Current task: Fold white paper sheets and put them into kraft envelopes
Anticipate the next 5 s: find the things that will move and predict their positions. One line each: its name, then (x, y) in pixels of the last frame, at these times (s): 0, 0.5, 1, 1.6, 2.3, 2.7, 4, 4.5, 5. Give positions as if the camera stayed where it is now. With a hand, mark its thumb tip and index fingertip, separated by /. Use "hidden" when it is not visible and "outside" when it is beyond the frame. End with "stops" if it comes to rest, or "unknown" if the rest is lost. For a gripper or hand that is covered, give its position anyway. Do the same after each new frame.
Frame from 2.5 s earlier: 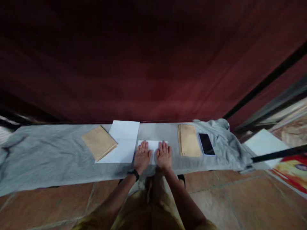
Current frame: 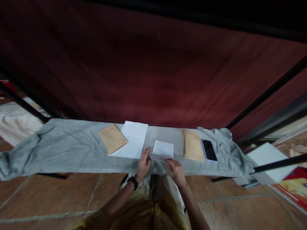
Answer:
left hand: (148, 160)/(149, 149) (154, 157)/(154, 157) (153, 156)/(153, 147) (164, 158)/(164, 150) (159, 154)/(157, 146) (159, 154)/(157, 145) (160, 156)/(160, 148) (160, 156)/(161, 149) (163, 155)/(163, 148)
right hand: (168, 164)/(164, 162) (173, 159)/(173, 153) (172, 158)/(174, 153) (171, 158)/(172, 153) (166, 154)/(169, 148) (168, 155)/(172, 148) (163, 157)/(166, 149) stops

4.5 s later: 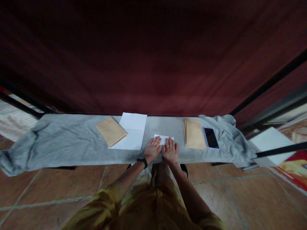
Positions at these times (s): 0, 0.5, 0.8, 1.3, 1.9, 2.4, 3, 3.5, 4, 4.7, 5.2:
right hand: (164, 147)/(167, 139) (165, 147)/(167, 139) (166, 145)/(168, 138) (168, 144)/(171, 138) (171, 144)/(175, 139) (166, 144)/(167, 138) (167, 144)/(168, 137) (168, 146)/(170, 139) (168, 146)/(170, 139) (169, 145)/(172, 139) (170, 149)/(172, 142)

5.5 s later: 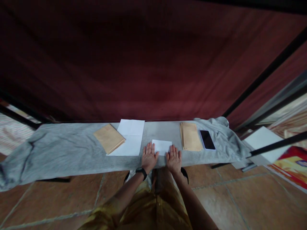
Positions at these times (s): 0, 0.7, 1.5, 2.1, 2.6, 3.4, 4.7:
right hand: (168, 154)/(171, 147) (168, 155)/(171, 147) (166, 148)/(162, 153) (163, 150)/(164, 143) (163, 149)/(165, 142) (163, 149)/(165, 142) (160, 153)/(159, 146)

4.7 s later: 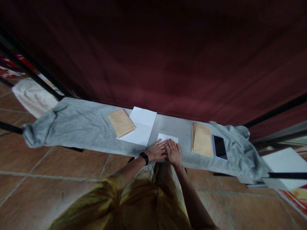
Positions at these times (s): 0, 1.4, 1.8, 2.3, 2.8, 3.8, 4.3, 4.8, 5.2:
left hand: (167, 157)/(169, 150) (167, 147)/(168, 139) (169, 146)/(170, 139) (174, 145)/(175, 139) (165, 143)/(164, 135) (163, 154)/(166, 147) (161, 156)/(163, 147) stops
right hand: (168, 148)/(168, 141) (168, 149)/(168, 141) (166, 156)/(168, 148) (166, 155)/(167, 149) (167, 155)/(168, 147) (169, 156)/(172, 148) (174, 156)/(176, 148) (177, 147)/(177, 148) (181, 145)/(179, 146)

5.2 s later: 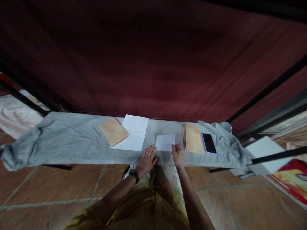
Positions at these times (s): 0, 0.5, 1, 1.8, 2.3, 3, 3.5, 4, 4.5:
folded white paper sheet: (166, 142) (158, 143) (160, 148) (160, 149) (159, 149) (160, 150) (160, 149) stops
left hand: (157, 159)/(156, 149) (157, 146)/(159, 145) (155, 147)/(155, 141) (160, 155)/(159, 146) (160, 155)/(159, 146) (160, 156)/(157, 145) (154, 150)/(152, 142) (164, 157)/(166, 150) (169, 150)/(171, 143)
right hand: (174, 145)/(172, 147) (157, 156)/(155, 153) (163, 153)/(162, 146) (167, 155)/(168, 147) (161, 152)/(161, 145) (167, 153)/(169, 145) (168, 153)/(169, 145) (165, 161)/(165, 152) (164, 160)/(165, 152)

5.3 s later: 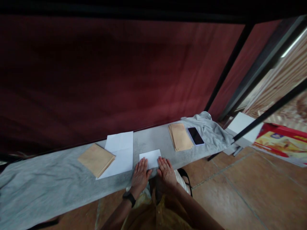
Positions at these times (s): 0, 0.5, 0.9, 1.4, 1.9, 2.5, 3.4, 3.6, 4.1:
left hand: (150, 171)/(148, 161) (144, 169)/(144, 162) (143, 164)/(141, 161) (149, 165)/(149, 164) (149, 173)/(145, 162) (144, 165)/(145, 155) (157, 171)/(153, 159) (155, 170)/(153, 160) (152, 165)/(152, 156)
right hand: (159, 170)/(158, 160) (159, 170)/(158, 160) (160, 170)/(158, 161) (156, 168)/(155, 159) (157, 168)/(158, 163) (156, 164)/(154, 156) (155, 162)/(152, 157) (154, 163)/(151, 159) (156, 160)/(155, 152)

